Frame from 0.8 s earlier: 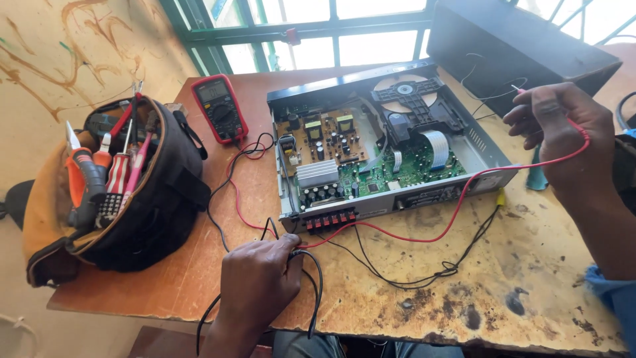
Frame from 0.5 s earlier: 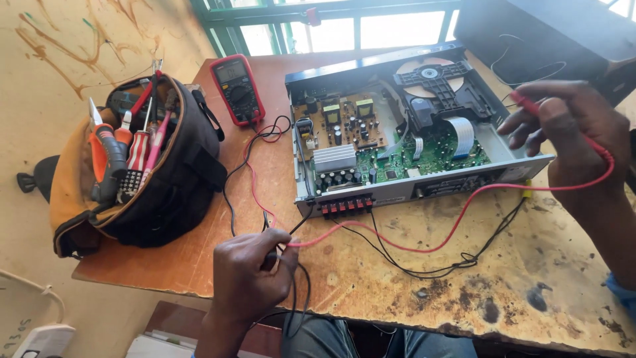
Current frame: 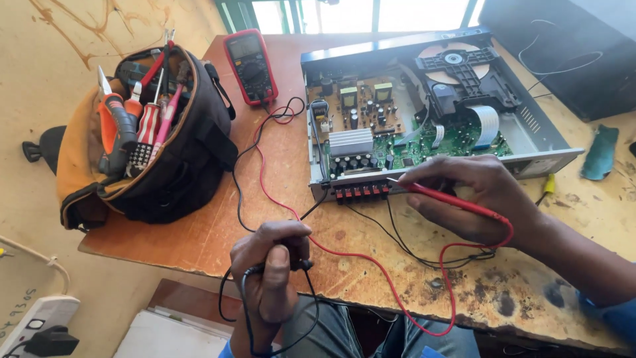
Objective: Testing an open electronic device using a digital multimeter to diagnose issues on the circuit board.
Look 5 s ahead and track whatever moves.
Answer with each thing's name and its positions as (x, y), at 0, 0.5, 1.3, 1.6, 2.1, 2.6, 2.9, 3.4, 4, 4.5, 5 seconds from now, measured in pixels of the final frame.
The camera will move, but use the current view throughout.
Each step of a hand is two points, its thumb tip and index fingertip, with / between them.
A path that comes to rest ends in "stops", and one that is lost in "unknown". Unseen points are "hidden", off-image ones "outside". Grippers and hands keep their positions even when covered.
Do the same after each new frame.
red multimeter probe: (449, 200) (425, 199) (425, 206) (416, 214) (398, 238) (385, 233) (384, 234) (384, 234) (385, 234) (384, 235) (379, 239)
black multimeter probe: (278, 266) (307, 247) (309, 241) (309, 238) (309, 237) (314, 244) stops
left hand: (282, 249)/(310, 234) (297, 245)/(323, 227) (323, 228)/(327, 219) (320, 226)/(324, 218) (321, 226)/(317, 214) (320, 229)/(323, 215) stops
right hand: (411, 203)/(400, 184) (389, 203)/(384, 190) (388, 205)/(382, 195) (388, 214)/(384, 198) (391, 220)/(372, 213) (388, 224)/(369, 216) (384, 226)/(369, 217) (382, 229)/(367, 217) (386, 226)/(368, 217) (384, 227)/(368, 215) (388, 240)/(364, 220)

